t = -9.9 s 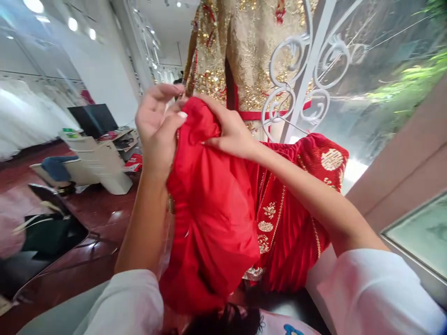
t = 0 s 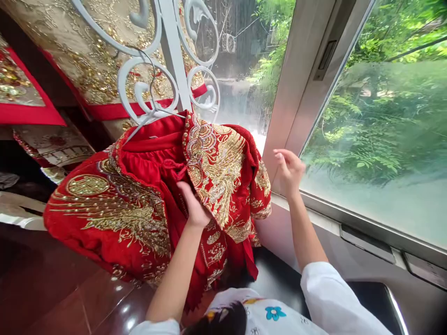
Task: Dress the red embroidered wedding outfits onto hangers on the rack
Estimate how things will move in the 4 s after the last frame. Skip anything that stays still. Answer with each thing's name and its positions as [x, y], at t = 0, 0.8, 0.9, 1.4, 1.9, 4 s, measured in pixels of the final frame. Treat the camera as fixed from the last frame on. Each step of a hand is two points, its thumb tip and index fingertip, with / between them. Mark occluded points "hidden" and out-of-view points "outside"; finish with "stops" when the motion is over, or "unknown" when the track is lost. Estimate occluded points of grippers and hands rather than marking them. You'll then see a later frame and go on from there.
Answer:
red jacket with gold embroidery: [175, 191] [184, 193] [186, 197] [177, 198] [189, 195] [195, 191]
left hand: [188, 181]/[213, 180] [201, 146]/[191, 159] [203, 111]/[185, 131] [191, 163]/[173, 182] [97, 173]/[85, 144] [30, 44]/[71, 61]
right hand: [275, 161]/[269, 157] [269, 158]/[250, 158] [255, 150]/[243, 144] [244, 162]/[241, 152] unknown

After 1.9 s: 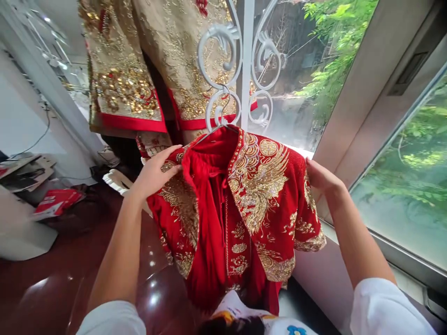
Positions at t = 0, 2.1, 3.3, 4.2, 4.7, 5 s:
red jacket with gold embroidery: [234, 195] [239, 193] [239, 205] [238, 195] [239, 190] [234, 184]
left hand: [181, 166]/[177, 146] [177, 91]/[187, 96] [185, 159]/[187, 176] [206, 232]/[207, 235] unknown

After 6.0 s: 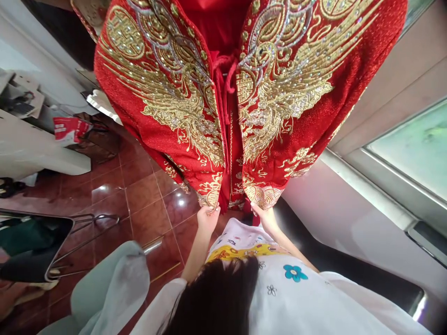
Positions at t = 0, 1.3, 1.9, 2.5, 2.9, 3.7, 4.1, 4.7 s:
left hand: [212, 205]/[209, 204] [236, 191]/[229, 186] [238, 192]/[234, 190] [237, 197]/[233, 194] [238, 198]/[231, 192] [236, 199]/[230, 194] [234, 196]/[232, 193] [233, 198]/[233, 200]
right hand: [250, 202]/[253, 204] [242, 197]/[245, 196] [242, 196]/[246, 195] [240, 197]/[243, 198] unknown

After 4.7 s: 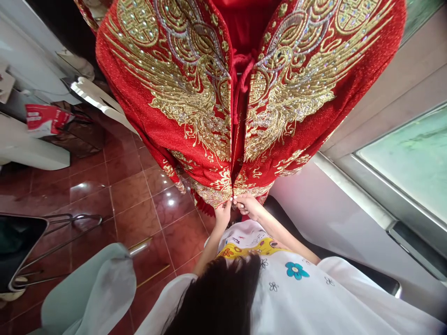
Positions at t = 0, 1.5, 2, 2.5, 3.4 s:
red jacket with gold embroidery: [239, 102] [239, 118] [240, 118] [248, 117] [238, 106]
left hand: [232, 198]/[231, 201] [97, 23]/[107, 44] [122, 64]/[121, 72] [157, 68]/[131, 16] [224, 144]/[218, 140]

